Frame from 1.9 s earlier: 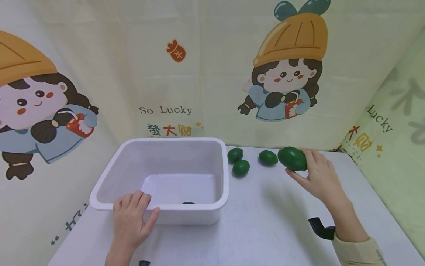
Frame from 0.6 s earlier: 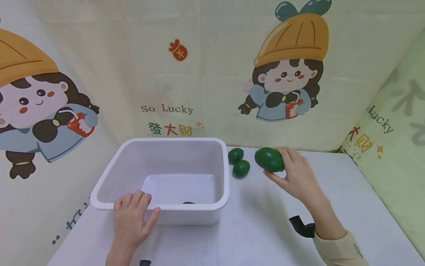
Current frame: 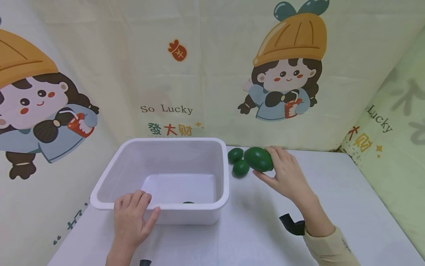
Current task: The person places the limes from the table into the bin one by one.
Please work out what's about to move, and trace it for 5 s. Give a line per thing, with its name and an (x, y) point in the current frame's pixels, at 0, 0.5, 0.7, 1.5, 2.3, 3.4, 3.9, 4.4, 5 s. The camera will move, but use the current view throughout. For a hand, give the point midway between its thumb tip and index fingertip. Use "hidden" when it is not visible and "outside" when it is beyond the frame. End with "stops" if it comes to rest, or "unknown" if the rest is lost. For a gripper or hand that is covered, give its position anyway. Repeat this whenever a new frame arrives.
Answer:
green lime: (259, 160) (249, 161) (245, 162) (233, 165) (220, 166) (206, 168) (203, 169) (208, 193) (208, 193)
right hand: (260, 164) (250, 165) (246, 166) (234, 168) (221, 169) (207, 170) (204, 172) (203, 173) (206, 171)

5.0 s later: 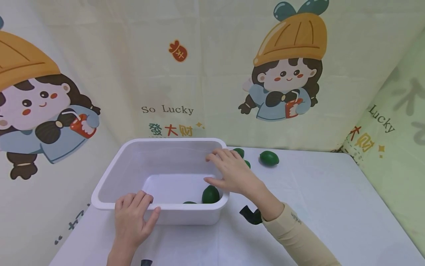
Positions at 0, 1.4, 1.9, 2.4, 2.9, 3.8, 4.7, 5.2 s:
right hand: (206, 171) (235, 157) (243, 154) (250, 152) (257, 151) (267, 154) (272, 157) (272, 158)

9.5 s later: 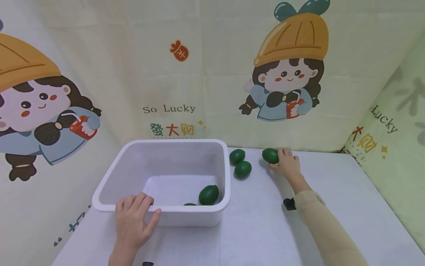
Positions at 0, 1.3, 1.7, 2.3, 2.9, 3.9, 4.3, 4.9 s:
green lime: (271, 156) (264, 154) (260, 151) (253, 148) (245, 147) (232, 148) (226, 150) (213, 153)
right hand: (276, 158) (269, 156) (265, 153) (258, 151) (250, 148) (237, 149) (232, 151) (220, 154)

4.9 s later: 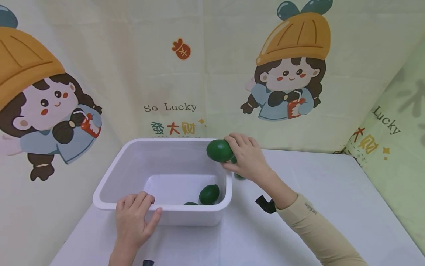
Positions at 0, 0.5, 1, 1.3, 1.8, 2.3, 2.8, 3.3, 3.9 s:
green lime: (220, 151) (211, 154) (204, 156) (203, 159) (198, 167) (196, 169) (158, 176) stops
right hand: (223, 153) (215, 156) (207, 159) (205, 162) (200, 168) (197, 172) (197, 171) (199, 168) (211, 158)

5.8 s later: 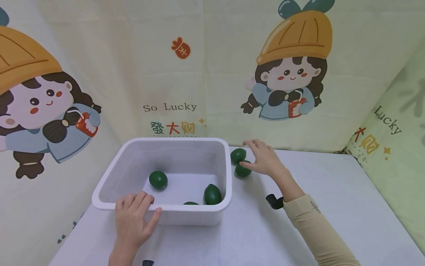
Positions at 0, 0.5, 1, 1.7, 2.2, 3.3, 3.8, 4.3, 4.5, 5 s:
right hand: (242, 155) (243, 159) (245, 164) (247, 167) (249, 168) (248, 168) (247, 169) (245, 170) stops

